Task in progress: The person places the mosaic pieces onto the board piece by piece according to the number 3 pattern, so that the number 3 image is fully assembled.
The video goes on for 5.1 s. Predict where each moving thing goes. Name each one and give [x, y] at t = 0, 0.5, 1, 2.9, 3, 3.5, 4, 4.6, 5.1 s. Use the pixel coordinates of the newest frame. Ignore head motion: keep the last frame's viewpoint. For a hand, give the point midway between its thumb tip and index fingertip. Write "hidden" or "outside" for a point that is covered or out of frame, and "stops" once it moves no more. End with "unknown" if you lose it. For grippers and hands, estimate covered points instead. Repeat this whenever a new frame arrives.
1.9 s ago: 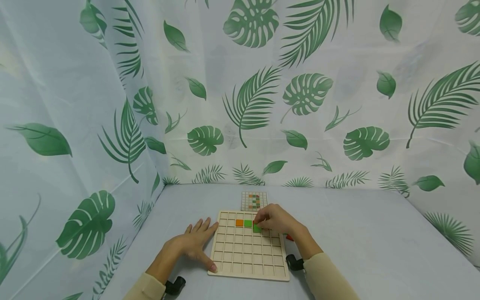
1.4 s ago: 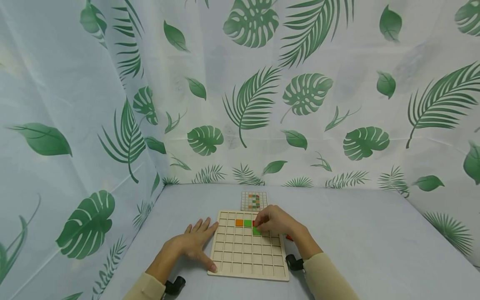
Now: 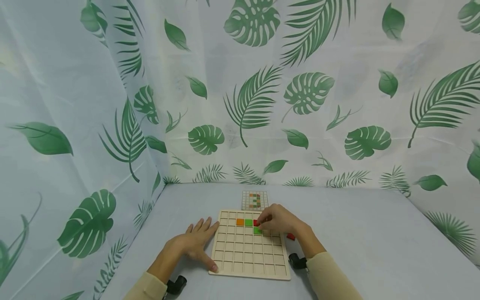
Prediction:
orange square tile: hidden hidden [292, 223] [292, 222] [292, 221] [283, 208] [271, 209] [262, 222] [259, 231]
right hand: [265, 225] [277, 210] [292, 209] [298, 222] [298, 219] [288, 206] [277, 208] [268, 220] [265, 230]

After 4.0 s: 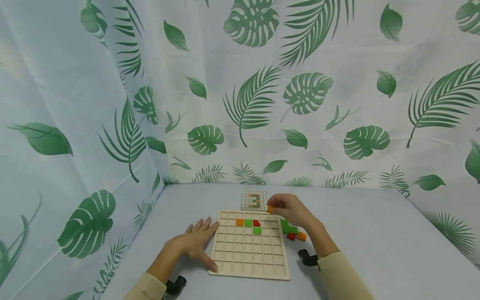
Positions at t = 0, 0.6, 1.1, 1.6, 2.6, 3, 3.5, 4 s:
orange square tile: [270, 209] [261, 222] [258, 231] [258, 236] stops
right hand: [276, 208] [268, 220] [264, 230] [264, 234] [264, 239] [264, 238] [266, 216] [276, 210]

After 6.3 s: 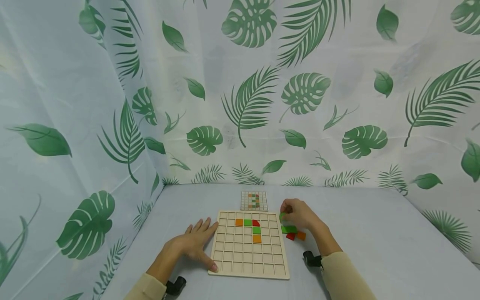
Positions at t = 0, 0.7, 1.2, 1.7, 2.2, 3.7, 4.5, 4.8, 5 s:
green square tile: [282, 217] [267, 216] [256, 222] [250, 227] [248, 231] [247, 239] stops
right hand: [289, 215] [274, 214] [262, 218] [257, 225] [255, 229] [256, 237] [255, 238] [256, 233] [260, 225]

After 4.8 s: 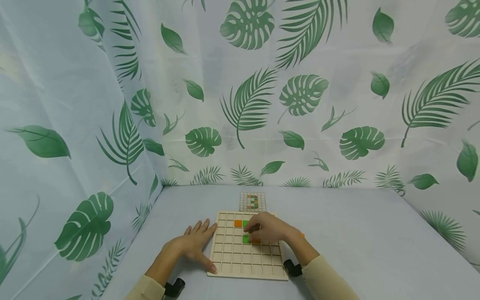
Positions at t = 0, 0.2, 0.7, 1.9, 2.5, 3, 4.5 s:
green square tile: hidden hidden [284, 231] [284, 231] [283, 230] [283, 229] [272, 221]
right hand: [255, 234] [258, 225] [271, 213] [288, 224] [289, 230] [290, 229] [278, 218]

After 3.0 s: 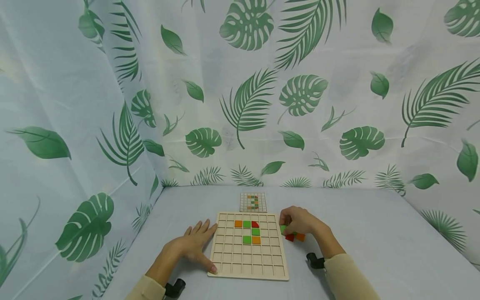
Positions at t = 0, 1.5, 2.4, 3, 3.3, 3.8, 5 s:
green square tile: [283, 229] [272, 221] [263, 226] [258, 233] [257, 237] [256, 240] [257, 249]
right hand: [290, 229] [278, 218] [269, 222] [265, 230] [263, 234] [263, 238] [263, 246]

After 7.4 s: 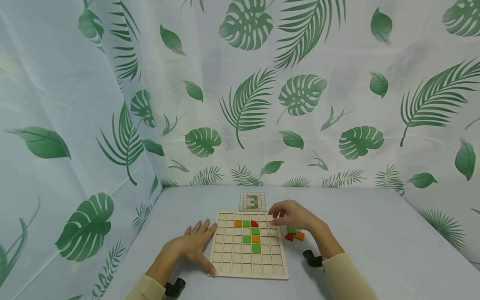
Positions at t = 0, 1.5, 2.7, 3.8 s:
red quarter-circle tile: [289, 237] [287, 236] [272, 227] [261, 234]
right hand: [277, 218] [296, 237] [279, 226] [267, 233]

